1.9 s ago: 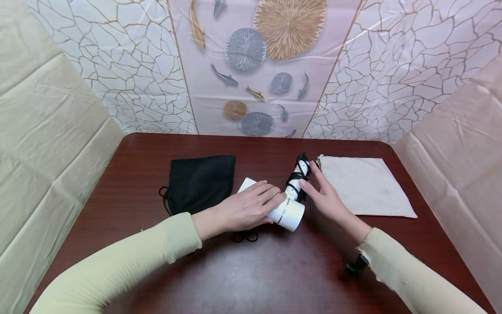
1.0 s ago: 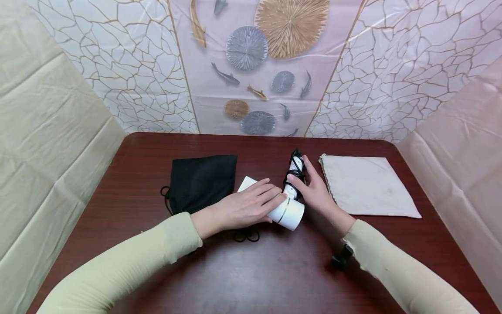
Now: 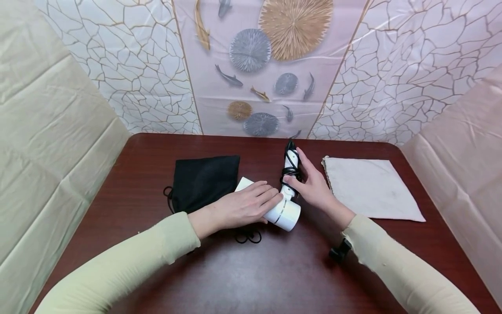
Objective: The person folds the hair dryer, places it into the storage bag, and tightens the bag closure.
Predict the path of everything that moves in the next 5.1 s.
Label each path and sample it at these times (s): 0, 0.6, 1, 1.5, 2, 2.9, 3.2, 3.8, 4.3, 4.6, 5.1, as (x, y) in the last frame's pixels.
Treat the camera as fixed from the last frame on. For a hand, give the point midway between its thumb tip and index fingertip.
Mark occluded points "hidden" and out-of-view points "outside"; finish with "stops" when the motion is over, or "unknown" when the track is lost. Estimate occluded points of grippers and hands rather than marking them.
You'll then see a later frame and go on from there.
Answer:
white folding hair dryer: (277, 199) (280, 199) (278, 200) (277, 202) (273, 202) (277, 200) (276, 198) (276, 197) (276, 197) (278, 195) (281, 190)
cream drawstring bag: (370, 188) (370, 188) (370, 188) (370, 188) (370, 188) (370, 188) (370, 187) (368, 187) (357, 187) (349, 186) (335, 185)
left hand: (279, 207) (281, 211) (280, 211) (282, 213) (280, 212) (290, 203) (290, 201) (288, 202) (282, 204) (283, 201) (287, 195)
right hand: (296, 161) (290, 165) (288, 160) (279, 166) (284, 164) (335, 185) (336, 189) (339, 186) (342, 175) (340, 172) (325, 171)

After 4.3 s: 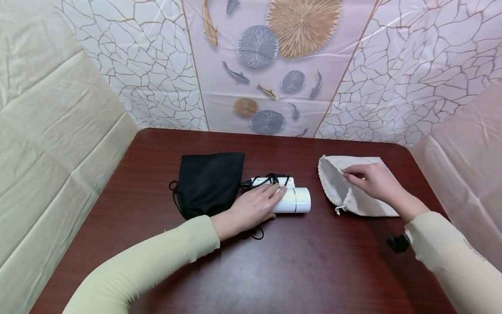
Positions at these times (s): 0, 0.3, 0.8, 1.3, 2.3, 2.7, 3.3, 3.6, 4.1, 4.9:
cream drawstring bag: (362, 187) (354, 186) (340, 185) (329, 187) (327, 187) (330, 188) (332, 191) (328, 191) (324, 197) (319, 197)
left hand: (286, 202) (287, 200) (291, 193) (294, 198) (292, 201) (295, 198) (298, 198) (297, 200) (296, 197) (293, 203)
right hand: (348, 175) (346, 172) (330, 170) (320, 176) (315, 181) (314, 181) (313, 178) (311, 179) (305, 178) (301, 180)

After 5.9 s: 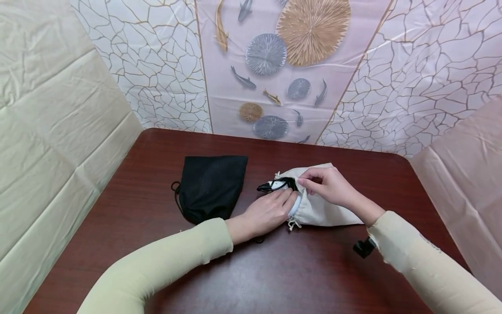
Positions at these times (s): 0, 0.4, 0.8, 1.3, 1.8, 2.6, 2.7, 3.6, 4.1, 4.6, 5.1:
left hand: (297, 198) (291, 205) (272, 199) (276, 202) (285, 201) (292, 200) (289, 196) (291, 191) (290, 192) (292, 186) (283, 185)
right hand: (304, 183) (304, 185) (305, 186) (305, 187) (304, 189) (306, 190) (307, 191) (307, 192) (305, 193) (306, 193) (305, 198)

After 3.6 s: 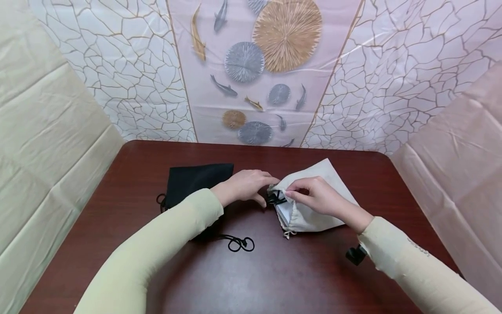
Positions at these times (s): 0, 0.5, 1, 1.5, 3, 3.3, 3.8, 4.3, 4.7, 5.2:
white folding hair dryer: (282, 206) (282, 206) (282, 206) (281, 210) hidden hidden hidden hidden hidden (294, 213)
cream drawstring bag: (315, 198) (314, 198) (315, 198) (310, 197) (300, 195) (298, 193) (296, 193) (296, 194) (296, 195) (295, 190)
left hand: (278, 194) (276, 196) (278, 190) (269, 189) (263, 206) (265, 208) (261, 206) (258, 207) (258, 209) (260, 198)
right hand: (292, 195) (290, 196) (291, 196) (291, 201) (308, 225) (307, 221) (325, 231) (324, 235) (327, 235) (339, 217)

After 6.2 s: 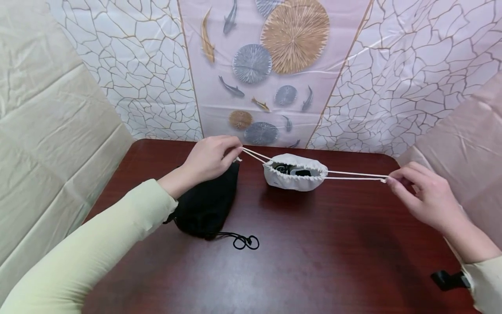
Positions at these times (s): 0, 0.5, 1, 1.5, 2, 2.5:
cream drawstring bag: (295, 173) (290, 175) (288, 176) (286, 197) stops
left hand: (246, 151) (221, 147) (210, 155) (234, 180) (250, 187) (255, 190)
right hand: (391, 182) (392, 193) (383, 214) (373, 208) (357, 193) (338, 190)

